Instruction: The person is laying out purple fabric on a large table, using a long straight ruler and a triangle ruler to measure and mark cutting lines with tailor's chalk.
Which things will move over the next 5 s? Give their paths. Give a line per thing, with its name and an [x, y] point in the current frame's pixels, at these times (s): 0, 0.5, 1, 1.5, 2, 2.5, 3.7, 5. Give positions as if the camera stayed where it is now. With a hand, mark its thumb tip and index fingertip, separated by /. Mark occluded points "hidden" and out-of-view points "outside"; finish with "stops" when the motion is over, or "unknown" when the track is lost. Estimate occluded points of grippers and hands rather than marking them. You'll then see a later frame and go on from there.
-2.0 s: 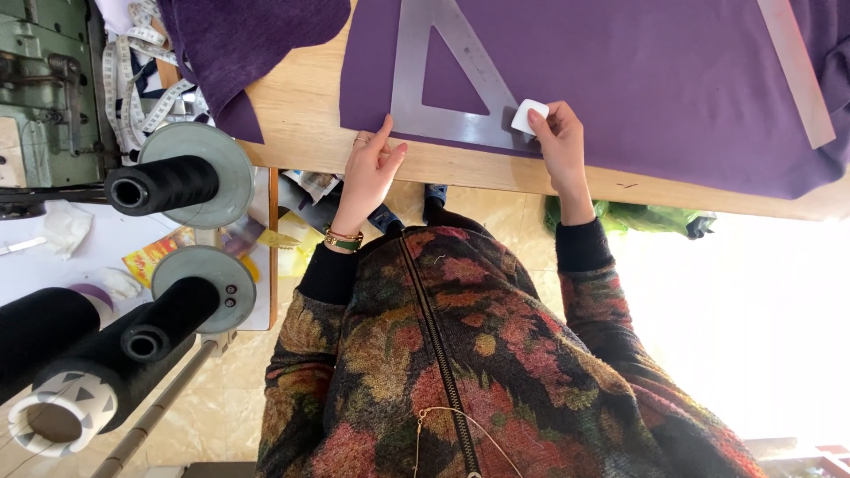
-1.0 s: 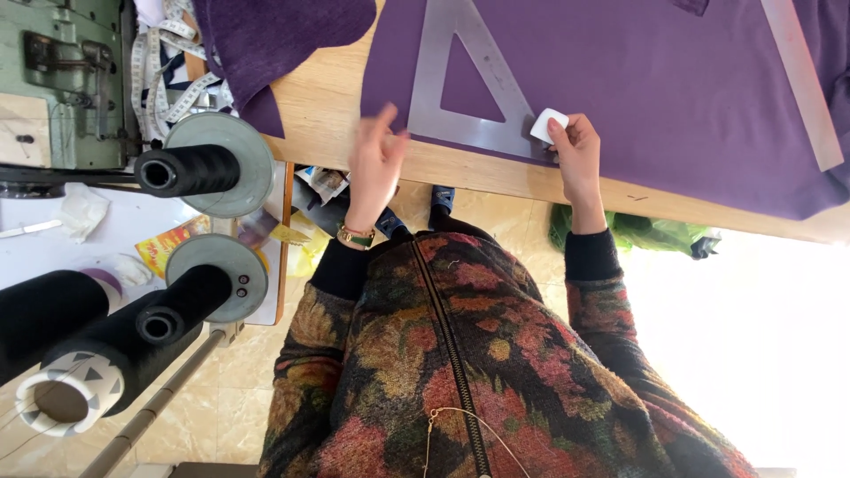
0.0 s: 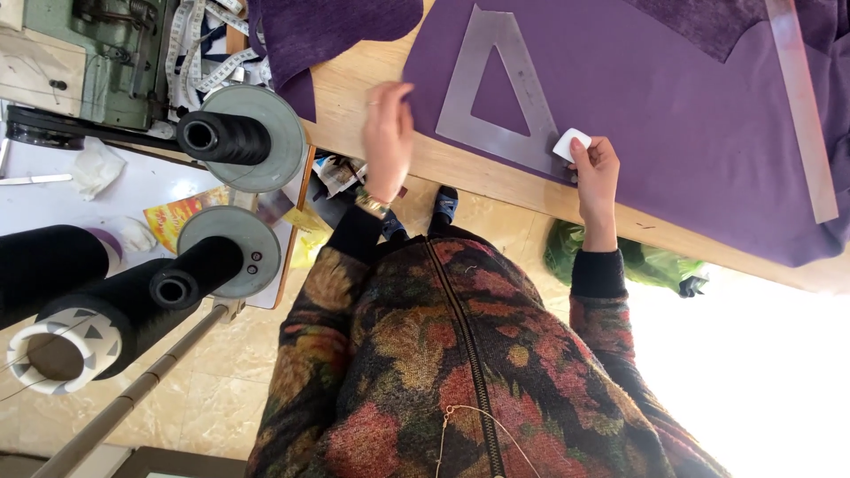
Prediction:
translucent triangle ruler: [521, 82] [523, 86] [523, 84] [524, 85] [526, 88] [526, 87] [526, 87] [533, 95]
white square tailor's chalk: [572, 146] [570, 137] [566, 132] [567, 133] [603, 130] [597, 132] [587, 129] [444, 117]
left hand: [405, 105]/[412, 87] [429, 146]/[439, 126] [431, 143]/[441, 127] [431, 141]/[441, 126] [427, 143]/[441, 124] [430, 144]/[438, 122] [450, 149]/[451, 130] [519, 140]/[474, 93]
right hand: [573, 137]/[576, 144] [570, 131]/[573, 138] [568, 126]/[570, 132] [570, 129]/[570, 134] [612, 127]/[606, 129] [607, 126]/[602, 136] [593, 119]/[587, 126] [441, 113]/[446, 113]

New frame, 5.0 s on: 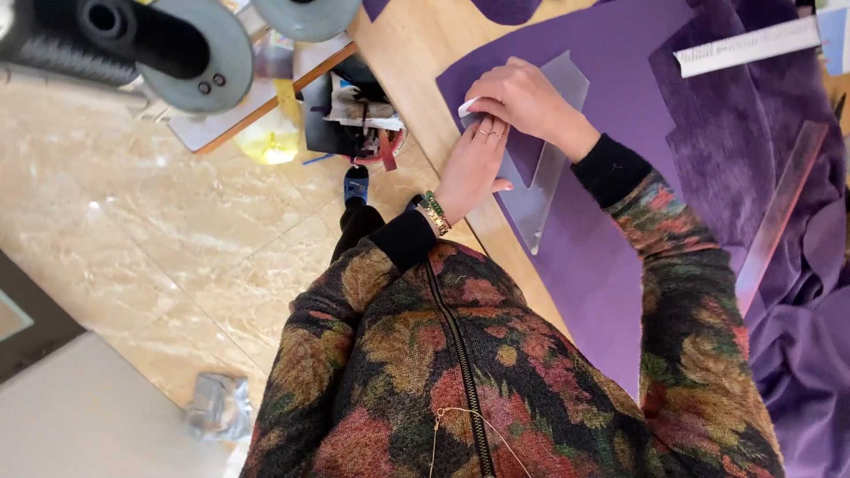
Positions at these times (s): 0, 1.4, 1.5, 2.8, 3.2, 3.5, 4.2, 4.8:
translucent triangle ruler: [547, 159] [550, 156] [551, 156] outside stops
long clear straight ruler with red markings: [777, 219] [777, 219] [777, 219] [777, 219] [777, 219] [754, 288] [816, 281] [565, 86]
white square tailor's chalk: [469, 108] [584, 170] [580, 168] [574, 158] [684, 339] [691, 354] [703, 342] [484, 145]
left hand: [510, 184]/[506, 114] [509, 191]/[504, 120] [511, 193]/[505, 120] [430, 144]/[437, 131] [477, 197]/[492, 172] [465, 200]/[483, 163] [472, 179]/[484, 140] [569, 94]/[577, 82]
right hand: [469, 102]/[473, 107] [586, 166]/[583, 169] [582, 164]/[579, 170] [577, 161]/[578, 151] [692, 339]/[680, 353] [698, 352]/[698, 359] [708, 342]/[697, 353] [487, 145]/[476, 150]

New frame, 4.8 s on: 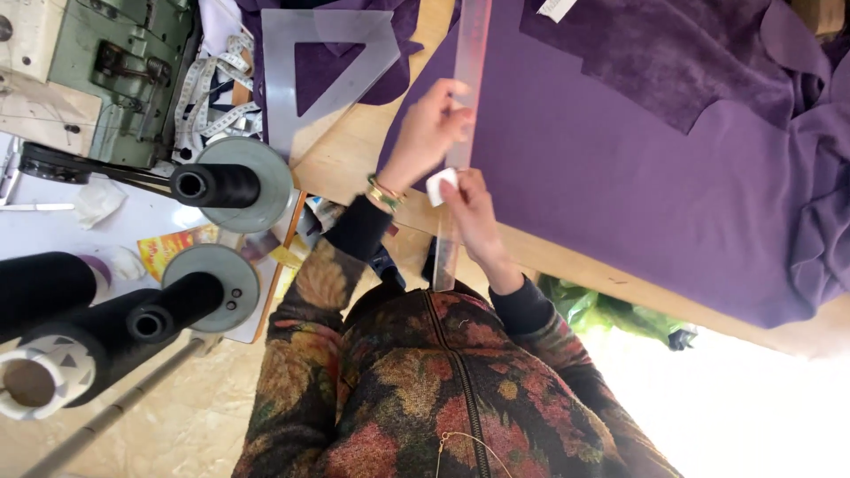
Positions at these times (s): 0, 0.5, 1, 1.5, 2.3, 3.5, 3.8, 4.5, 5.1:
long clear straight ruler with red markings: [462, 117] [423, 125] [419, 132] [419, 144] [376, 165] [395, 144] [415, 143] [426, 144] [426, 148]
white square tailor's chalk: [441, 186] [384, 244] [385, 243] [403, 231] [401, 219] [395, 212] [395, 227] [397, 236] [398, 236]
left hand: [472, 111]/[472, 96] [421, 134]/[421, 94] [415, 136]/[424, 108] [376, 149]/[379, 132] [394, 184]/[395, 173] [384, 173]/[391, 163] [387, 174]/[391, 160] [422, 185]/[427, 161] [420, 180]/[426, 162]
right hand: [443, 185]/[439, 193] [383, 242]/[381, 248] [385, 242]/[378, 241] [402, 228]/[395, 228] [403, 213]/[395, 217] [397, 204]/[388, 209] [395, 219]/[393, 224] [398, 229]/[397, 237] [398, 230]/[387, 231]

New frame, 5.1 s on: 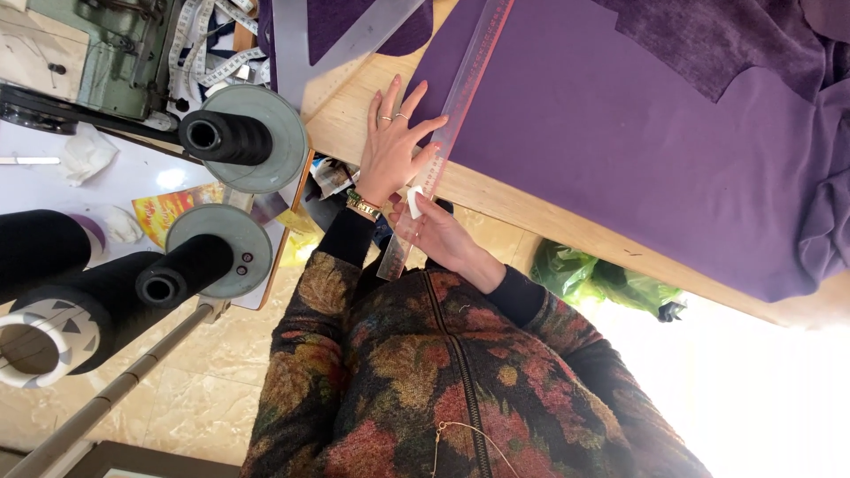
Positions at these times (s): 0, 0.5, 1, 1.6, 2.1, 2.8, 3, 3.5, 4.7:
white square tailor's chalk: [414, 202] [414, 202] [412, 203] [438, 208] [489, 211] [492, 202] [493, 203] [449, 218] [417, 216]
left hand: [439, 142]/[447, 122] [427, 129]/[447, 122] [423, 126]/[444, 121] [457, 103]/[453, 107] [476, 50]/[486, 24] [464, 77]/[488, 16] [464, 81]/[492, 11] [458, 84]/[491, 13] [455, 84]/[487, 10]
right hand: [416, 195]/[402, 196] [414, 195]/[397, 196] [413, 196]/[399, 198] [440, 204]/[432, 210] [493, 208]/[482, 210] [496, 201]/[486, 201] [495, 201]/[487, 200] [451, 220]/[434, 218] [417, 218]/[410, 215]

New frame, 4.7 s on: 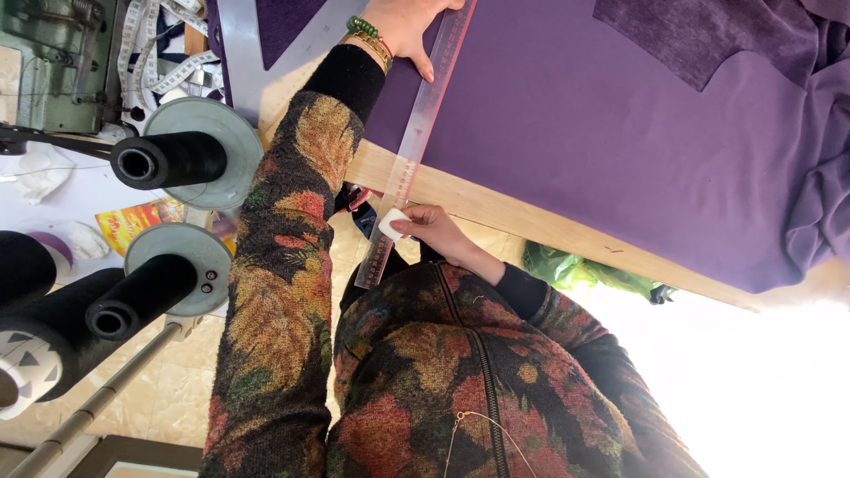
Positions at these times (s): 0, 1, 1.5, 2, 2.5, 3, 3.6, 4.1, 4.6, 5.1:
long clear straight ruler with red markings: [426, 106] [431, 94] [440, 74] [433, 86] [431, 92] [428, 92] [572, 203] [537, 178] [540, 180] [532, 181]
white square tailor's chalk: [393, 224] [471, 129] outside [473, 51] [437, 204] [456, 201] [687, 199] [678, 238] [712, 238] [710, 242]
left hand: [428, 84]/[459, 4] [431, 84]/outside [434, 47]/outside [433, 46]/outside [437, 86]/outside [390, 231]/[368, 199] [397, 227]/[390, 227] [417, 125]/[393, 97] [395, 134]/[385, 114] [394, 133]/[372, 115]
right hand: [393, 226]/[387, 224] [474, 138]/[477, 141] outside [474, 53]/[485, 40] [439, 208]/[438, 194] [449, 207]/[454, 203] [688, 203]/[676, 191] [681, 239]/[678, 237] [723, 242]/[710, 248] [720, 246]/[708, 250]

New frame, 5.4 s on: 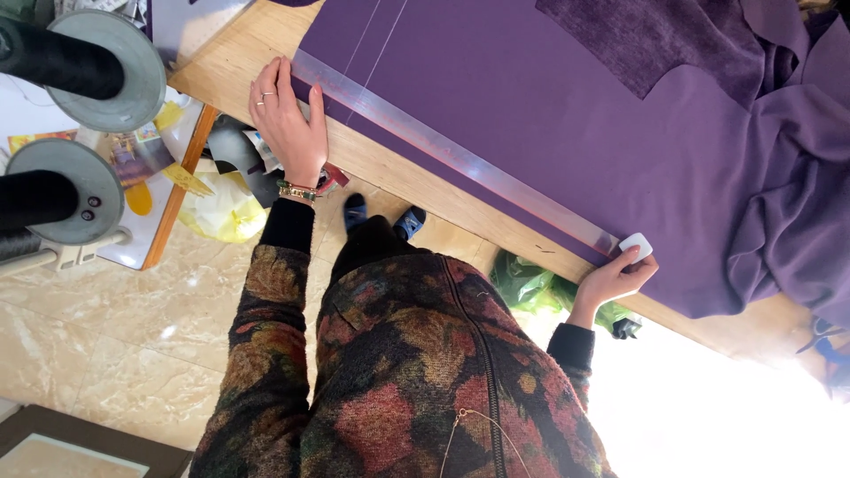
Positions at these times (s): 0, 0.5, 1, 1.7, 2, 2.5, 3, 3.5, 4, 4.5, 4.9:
long clear straight ruler with red markings: [453, 155] [452, 152] [477, 167] stops
white square tailor's chalk: [635, 247] [634, 247] [637, 274] [628, 288] [632, 275] [620, 267] [625, 277] [550, 226] [537, 217] stops
left hand: [311, 83]/[288, 59] [310, 83]/[283, 57] [518, 223]/[542, 208] [600, 272]/[620, 258] [588, 272]/[606, 254] [577, 269]/[603, 250] [574, 267]/[600, 251] [496, 231]/[518, 196] [494, 231]/[525, 201] [489, 237]/[519, 200] [490, 235]/[518, 199]
right hand: [643, 251]/[634, 255] [642, 251]/[636, 251] [640, 276]/[645, 279] [627, 288]/[636, 282] [630, 276]/[647, 270] [617, 267]/[630, 263] [621, 279]/[632, 269] [546, 230]/[562, 218] [533, 222]/[547, 212] stops

